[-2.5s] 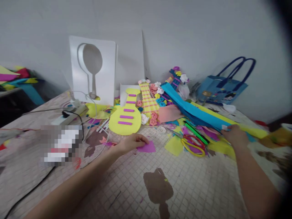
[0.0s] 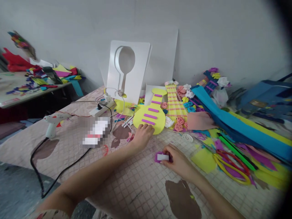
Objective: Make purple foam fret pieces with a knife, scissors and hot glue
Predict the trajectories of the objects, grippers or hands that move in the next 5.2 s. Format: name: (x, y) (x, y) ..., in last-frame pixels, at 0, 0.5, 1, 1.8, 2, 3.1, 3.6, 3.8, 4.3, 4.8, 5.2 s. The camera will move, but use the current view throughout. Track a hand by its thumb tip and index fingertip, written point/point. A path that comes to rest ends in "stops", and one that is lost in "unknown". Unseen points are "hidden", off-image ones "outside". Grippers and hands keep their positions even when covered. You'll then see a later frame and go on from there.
small white foam piece: (163, 158) (168, 153) (166, 148) (163, 151) (162, 152) stops
green utility knife: (235, 151) (235, 151) (235, 151) (235, 151) (235, 151) (235, 151) (235, 151) (239, 152) (244, 140) (192, 152) (186, 153)
left hand: (149, 135)/(153, 133) (166, 155)/(164, 152) (164, 150)/(159, 149) (159, 154)/(163, 149) (159, 155)/(162, 151) (157, 155)/(162, 152) (160, 154)/(162, 152) (159, 153)/(161, 151) (159, 152)/(163, 147) (160, 152)/(163, 149) (159, 151)/(162, 149)
right hand: (165, 161)/(165, 159) (165, 155)/(166, 151) (167, 151)/(168, 152) (167, 153)/(166, 151) (169, 153)/(167, 154) (188, 154)/(187, 151) (230, 163)/(233, 162) (235, 149)/(242, 151) (236, 139)/(237, 135) (192, 155)/(185, 144) (186, 155)/(181, 152)

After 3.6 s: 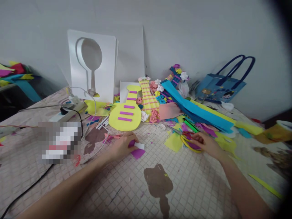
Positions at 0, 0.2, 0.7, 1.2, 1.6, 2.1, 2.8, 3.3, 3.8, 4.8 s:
small white foam piece: (140, 145) (139, 145) (139, 145) (139, 145) (139, 146) (139, 145) (138, 146) (137, 148) (145, 145) (147, 149)
green utility knife: (191, 126) (195, 130) (193, 120) (155, 138) (151, 140) (150, 139) (153, 139) (153, 139) (149, 143) (153, 141)
left hand: (137, 147)/(139, 145) (136, 146)/(138, 144) (136, 145)/(140, 140) (136, 145)/(139, 142) (136, 144)/(138, 142) (135, 146)/(138, 143) (134, 147)/(138, 145) (135, 149)/(138, 147) (141, 148)/(144, 143) (144, 150)/(148, 141)
right hand: (192, 140)/(194, 138) (194, 128)/(198, 128) (192, 121)/(193, 117) (163, 140)/(157, 133) (158, 142)/(155, 141) (162, 139)/(158, 136) (168, 138)/(163, 132) (167, 138)/(163, 133) (164, 139)/(161, 136) (161, 140)/(159, 130)

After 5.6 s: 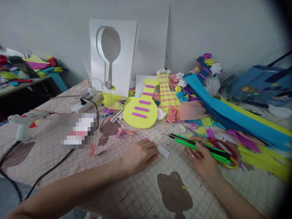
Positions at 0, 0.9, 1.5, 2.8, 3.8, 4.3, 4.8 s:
green utility knife: (200, 148) (193, 151) (195, 161) (191, 162) (198, 167) (205, 172) (193, 164)
left hand: (157, 155)/(159, 155) (159, 167)/(164, 158) stops
right hand: (197, 142)/(192, 141) (178, 148)/(175, 141) (178, 156)/(172, 149) (175, 157)/(167, 149) (181, 160)/(172, 153) (185, 161)/(178, 154) (177, 157)/(169, 149)

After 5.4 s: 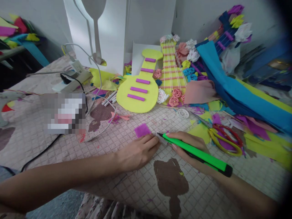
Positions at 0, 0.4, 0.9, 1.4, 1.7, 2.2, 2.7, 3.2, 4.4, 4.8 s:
green utility knife: (195, 154) (196, 155) (194, 153) (203, 162) (206, 165) (233, 182) (193, 150) (176, 119) (237, 127) (237, 127)
left hand: (154, 152)/(161, 144) (154, 153)/(160, 144) (154, 154)/(161, 145) (154, 152)/(161, 147) (154, 152)/(161, 146) (154, 153)/(161, 145) (180, 163)/(183, 155) (190, 151)/(177, 139) (143, 132)/(145, 127) (140, 137)/(142, 126)
right hand: (176, 145)/(168, 137) (176, 146)/(169, 138) (176, 145)/(167, 138) (182, 152)/(172, 142) (184, 153)/(174, 144) (203, 163)/(198, 152) (190, 137)/(181, 131) (182, 132)/(171, 129) (175, 136)/(173, 136) (166, 136)/(167, 137)

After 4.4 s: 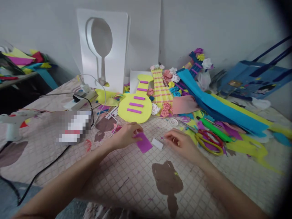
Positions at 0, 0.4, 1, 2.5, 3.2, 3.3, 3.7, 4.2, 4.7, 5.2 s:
purple foam rectangle: (143, 142) (143, 142) (149, 144) (150, 137) (152, 136) (151, 136) (150, 137) (151, 136) (150, 135) (149, 139)
small white foam piece: (157, 144) (159, 140) (166, 131) (167, 128) (160, 133) (166, 129) (151, 137) (150, 140) (151, 140) (149, 140)
left hand: (142, 139)/(143, 135) (139, 143)/(140, 134) (144, 142)/(147, 133) (143, 132)/(145, 129) (149, 144)/(148, 140) (147, 143)/(147, 142) (149, 144)/(149, 130) (146, 141)/(147, 140) (148, 141)/(149, 137) (145, 134)/(145, 134)
right hand: (167, 140)/(166, 140) (161, 141)/(162, 142) (169, 131)/(168, 124) (167, 131)/(165, 126) (161, 136)/(159, 133) (166, 131)/(165, 128) (157, 137)/(154, 138) (154, 144)/(152, 140) (156, 141)/(152, 142) (155, 141)/(152, 143)

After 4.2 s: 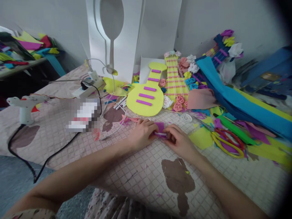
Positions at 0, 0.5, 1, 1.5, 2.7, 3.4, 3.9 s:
purple foam rectangle: (160, 130) (160, 130) (158, 134) (157, 136) (175, 136) (165, 137) (169, 139)
small white foam piece: (161, 134) (162, 135) (160, 135) (169, 128) (177, 125) (166, 138) (168, 138)
left hand: (156, 136)/(157, 134) (158, 135)/(160, 131) (155, 128)/(155, 128) (151, 129)/(155, 125) (165, 146)/(172, 138) (155, 138)/(157, 134) (158, 134)/(161, 137)
right hand: (164, 139)/(163, 134) (167, 136)/(163, 137) (166, 136)/(163, 138) (175, 131)/(171, 130) (181, 129)/(179, 128) (170, 140)/(169, 140) (183, 137)/(180, 137)

